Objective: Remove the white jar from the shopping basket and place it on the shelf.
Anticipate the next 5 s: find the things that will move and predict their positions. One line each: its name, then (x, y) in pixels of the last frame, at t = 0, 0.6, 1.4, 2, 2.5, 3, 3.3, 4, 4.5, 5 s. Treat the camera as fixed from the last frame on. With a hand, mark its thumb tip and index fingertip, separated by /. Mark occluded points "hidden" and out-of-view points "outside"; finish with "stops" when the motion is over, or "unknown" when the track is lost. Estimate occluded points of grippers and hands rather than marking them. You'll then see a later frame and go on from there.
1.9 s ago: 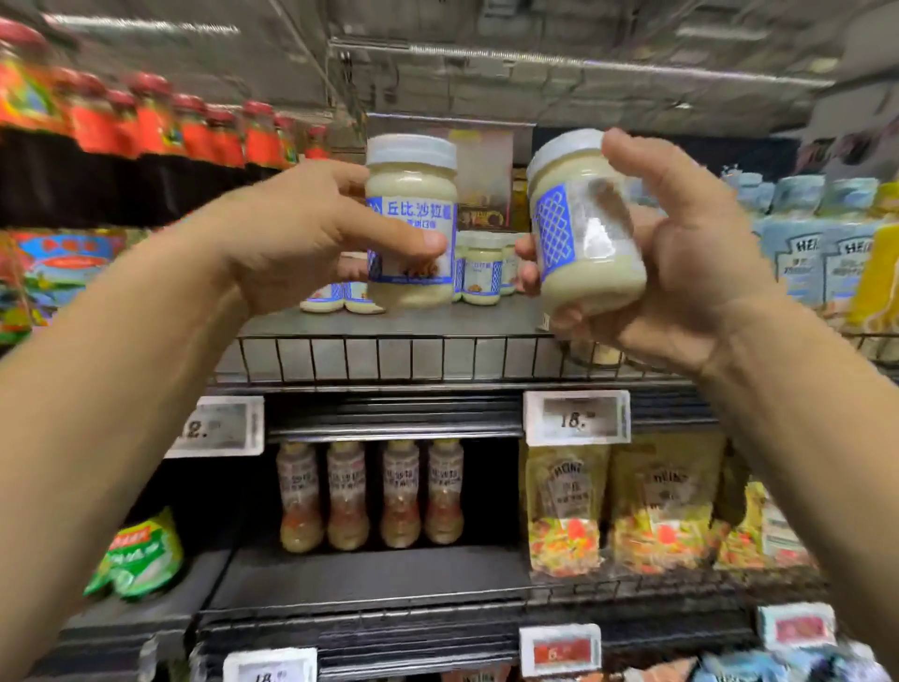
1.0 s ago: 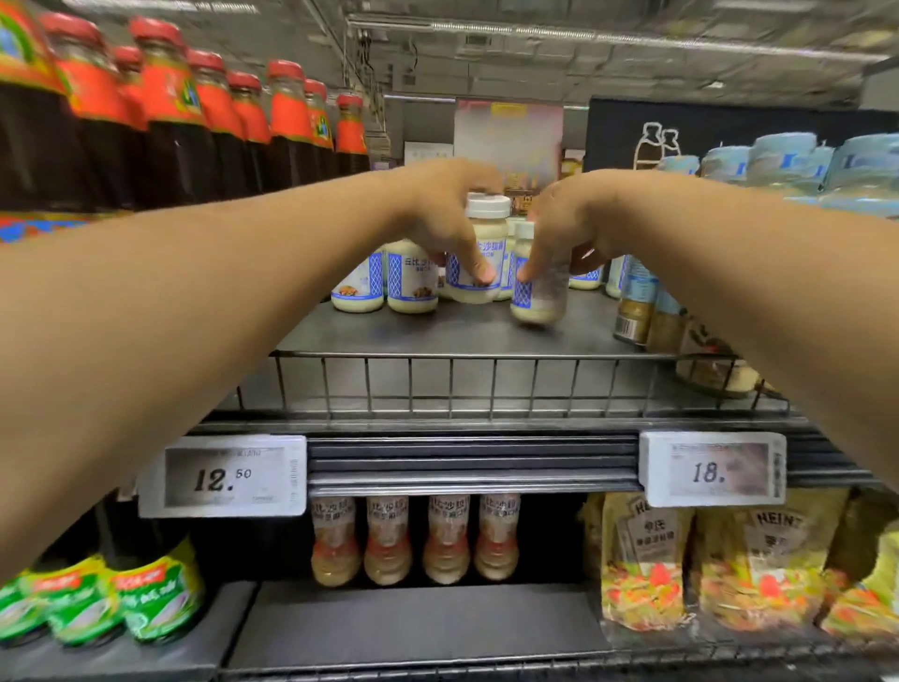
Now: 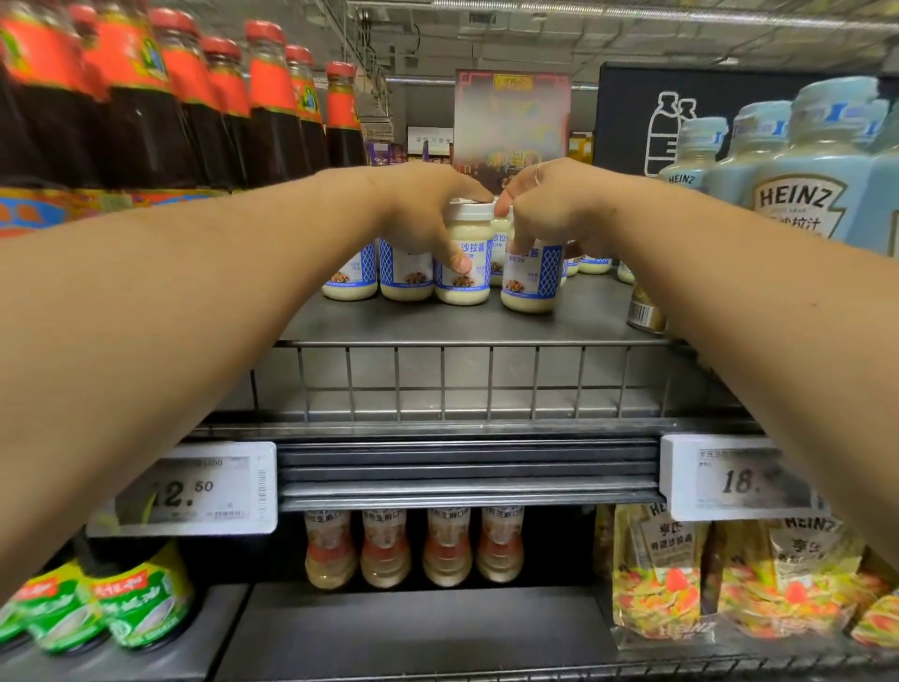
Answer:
white jar with blue label: (532, 262) (518, 255) stops
left hand: (471, 265)/(492, 192) (459, 278)/(479, 189) (453, 269)/(465, 189) (445, 250)/(450, 177) (385, 221)/(383, 192) (123, 326)/(118, 287) outside outside outside outside
right hand: (512, 249)/(496, 224) (510, 267)/(510, 206) (506, 265)/(514, 202) (531, 250)/(525, 190) (550, 250)/(547, 245) (747, 427)/(718, 374) outside outside outside outside

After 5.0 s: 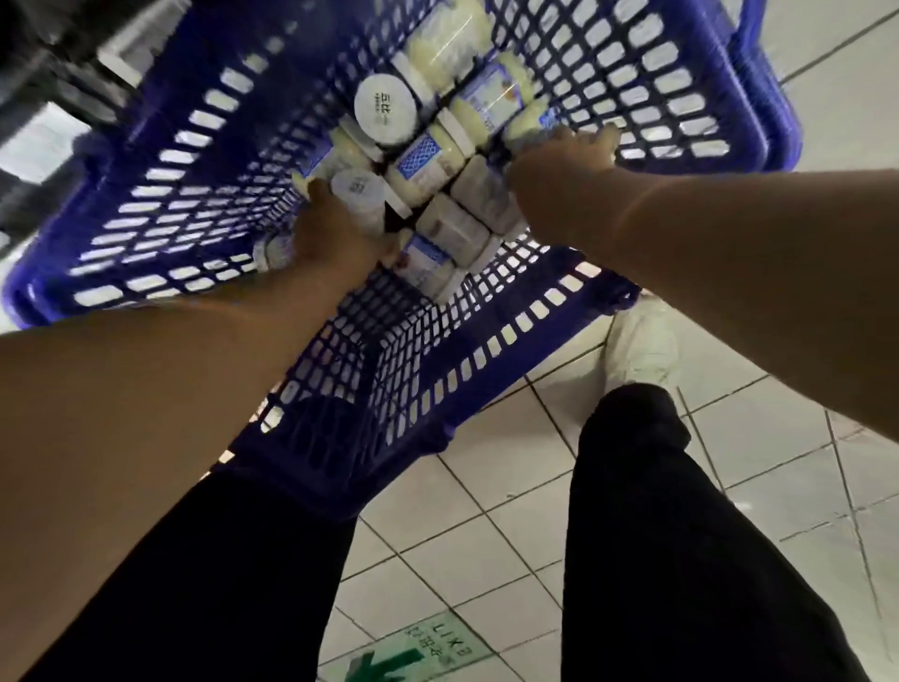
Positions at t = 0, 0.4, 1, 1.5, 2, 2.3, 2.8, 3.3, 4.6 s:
white jar with blue label: (535, 131) (501, 181) hidden hidden hidden hidden hidden hidden hidden
left hand: (400, 234)/(331, 190) (395, 231)/(357, 189) unknown
right hand: (529, 213)/(513, 187) (494, 213)/(496, 153) unknown

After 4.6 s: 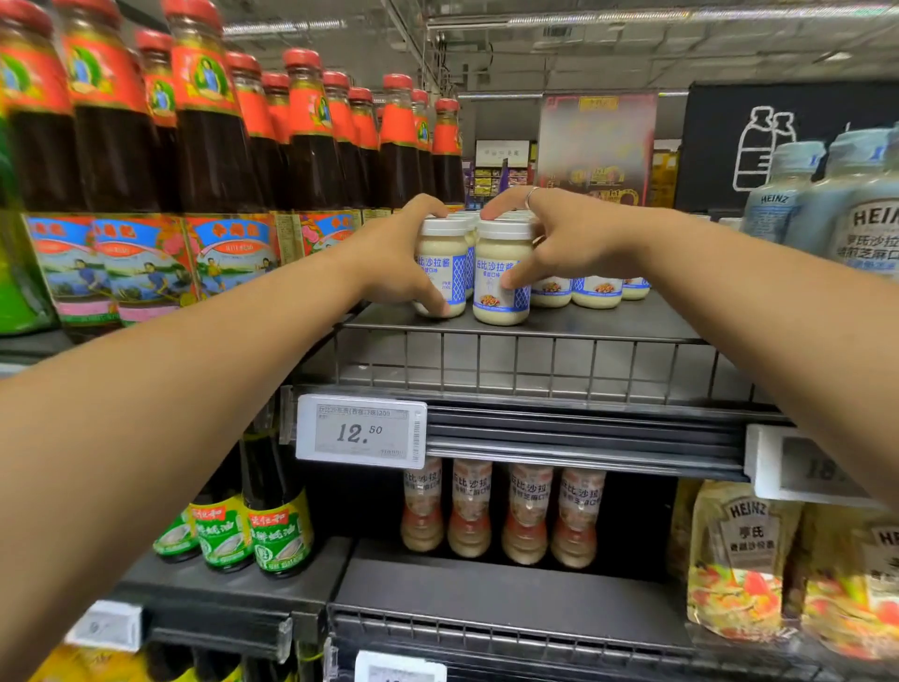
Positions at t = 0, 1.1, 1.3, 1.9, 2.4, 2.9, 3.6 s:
left hand: (448, 313)/(447, 222) (451, 313)/(445, 217) (450, 312)/(444, 216) (421, 258)/(409, 235) (332, 380)/(335, 337) outside outside
right hand: (502, 287)/(485, 223) (494, 292)/(495, 218) (490, 292)/(496, 221) (597, 292)/(606, 271) (766, 431)/(765, 391) outside outside

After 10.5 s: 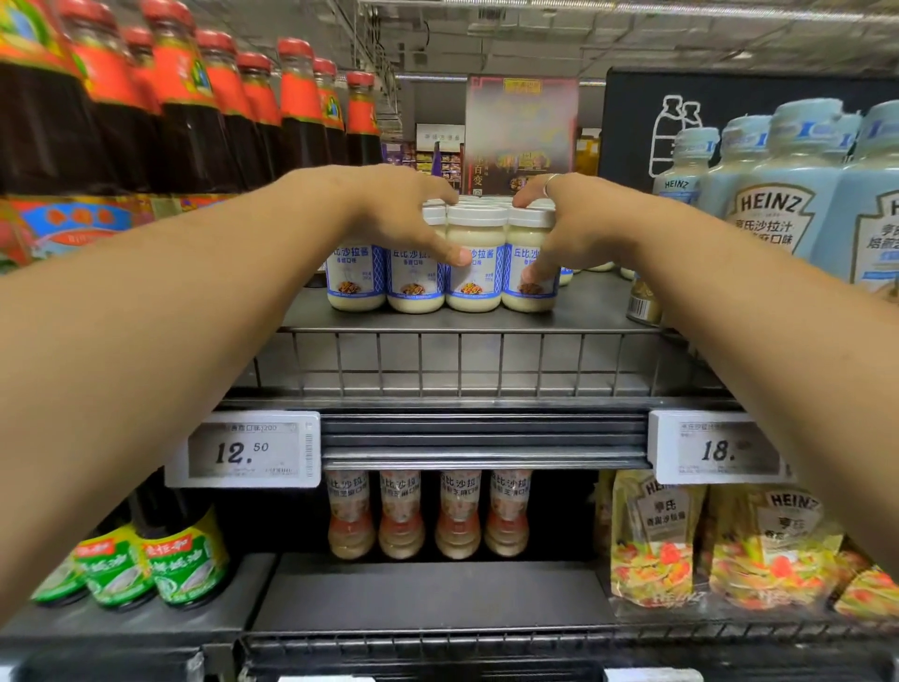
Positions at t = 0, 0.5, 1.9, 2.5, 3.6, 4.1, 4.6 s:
left hand: (475, 257)/(455, 199) (410, 278)/(406, 188) (298, 207)/(304, 190) outside outside outside outside
right hand: (518, 277)/(516, 198) (502, 287)/(515, 197) (537, 296)/(548, 274) outside outside unknown

